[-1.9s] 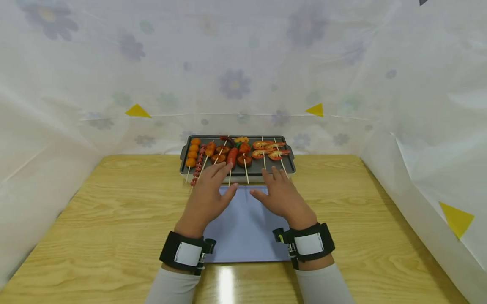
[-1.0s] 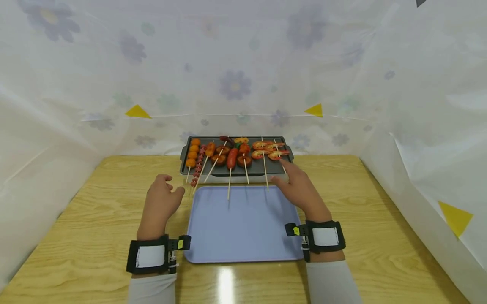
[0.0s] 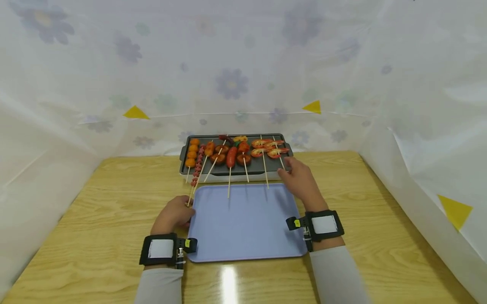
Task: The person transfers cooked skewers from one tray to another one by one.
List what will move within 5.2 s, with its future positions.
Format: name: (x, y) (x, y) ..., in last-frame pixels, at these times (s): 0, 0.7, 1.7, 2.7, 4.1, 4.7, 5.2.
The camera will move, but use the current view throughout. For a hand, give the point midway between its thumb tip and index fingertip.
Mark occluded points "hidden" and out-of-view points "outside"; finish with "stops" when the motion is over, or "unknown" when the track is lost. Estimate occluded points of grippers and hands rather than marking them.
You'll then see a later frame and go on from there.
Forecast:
shrimp skewer: (277, 153) (277, 153) (279, 154) (282, 150) (288, 162) (288, 184) (286, 199)
right hand: (284, 164) (288, 167) (290, 165) (291, 164) (298, 180) (301, 202) (298, 217)

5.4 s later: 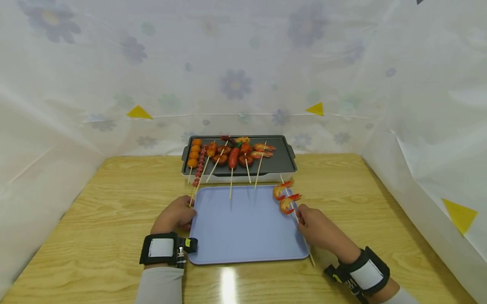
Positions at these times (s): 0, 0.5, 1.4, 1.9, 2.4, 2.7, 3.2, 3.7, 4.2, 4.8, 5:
right hand: (300, 222) (301, 224) (291, 208) (284, 191) (270, 172) (262, 164) (261, 167) (267, 168) (271, 173) (272, 175) (273, 177)

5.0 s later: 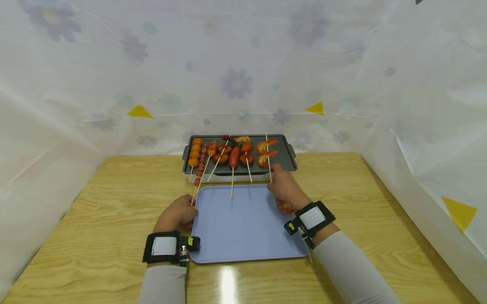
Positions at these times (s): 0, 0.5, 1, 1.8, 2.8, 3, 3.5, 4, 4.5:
shrimp skewer: (266, 159) (265, 159) (266, 160) (272, 177) (277, 200) (277, 201) (277, 204) stops
right hand: (273, 176) (274, 176) (275, 176) (282, 193) (290, 219) (290, 221) (290, 222) (288, 225) (284, 209)

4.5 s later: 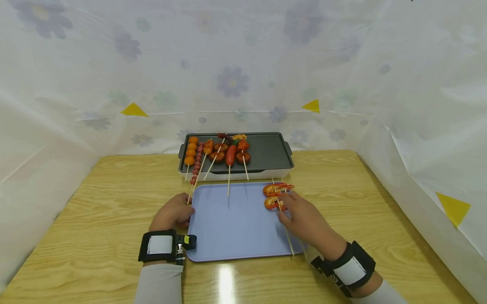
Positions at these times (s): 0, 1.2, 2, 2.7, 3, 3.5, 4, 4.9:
mixed vegetable skewer: (243, 148) (243, 148) (243, 148) (243, 147) (244, 146) (245, 147) (245, 146) (251, 142)
right hand: (281, 207) (263, 172) (247, 163) (249, 166) (249, 172) (250, 175) (250, 175) (255, 172)

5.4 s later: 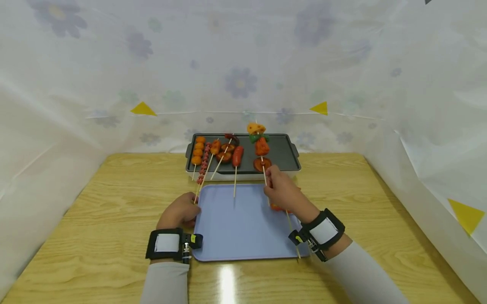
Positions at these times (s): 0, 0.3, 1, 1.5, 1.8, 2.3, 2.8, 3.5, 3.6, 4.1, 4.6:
mixed vegetable skewer: (262, 149) (264, 156) (267, 188) (266, 197) (267, 198) stops
right hand: (268, 182) (271, 192) (279, 223) (280, 233) (280, 234) (279, 234) (274, 235) (274, 219) (277, 213) (300, 194) (303, 197)

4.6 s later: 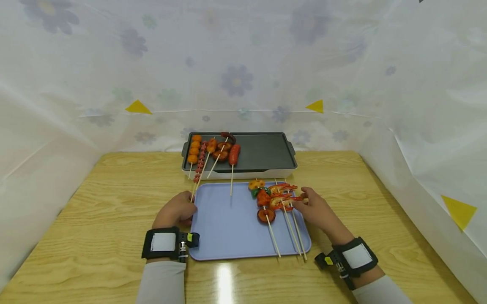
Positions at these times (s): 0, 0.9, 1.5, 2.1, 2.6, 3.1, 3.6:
left hand: (195, 208) (196, 208) (196, 208) (196, 208) (194, 206) (179, 162) (217, 153)
right hand: (299, 195) (301, 212) stops

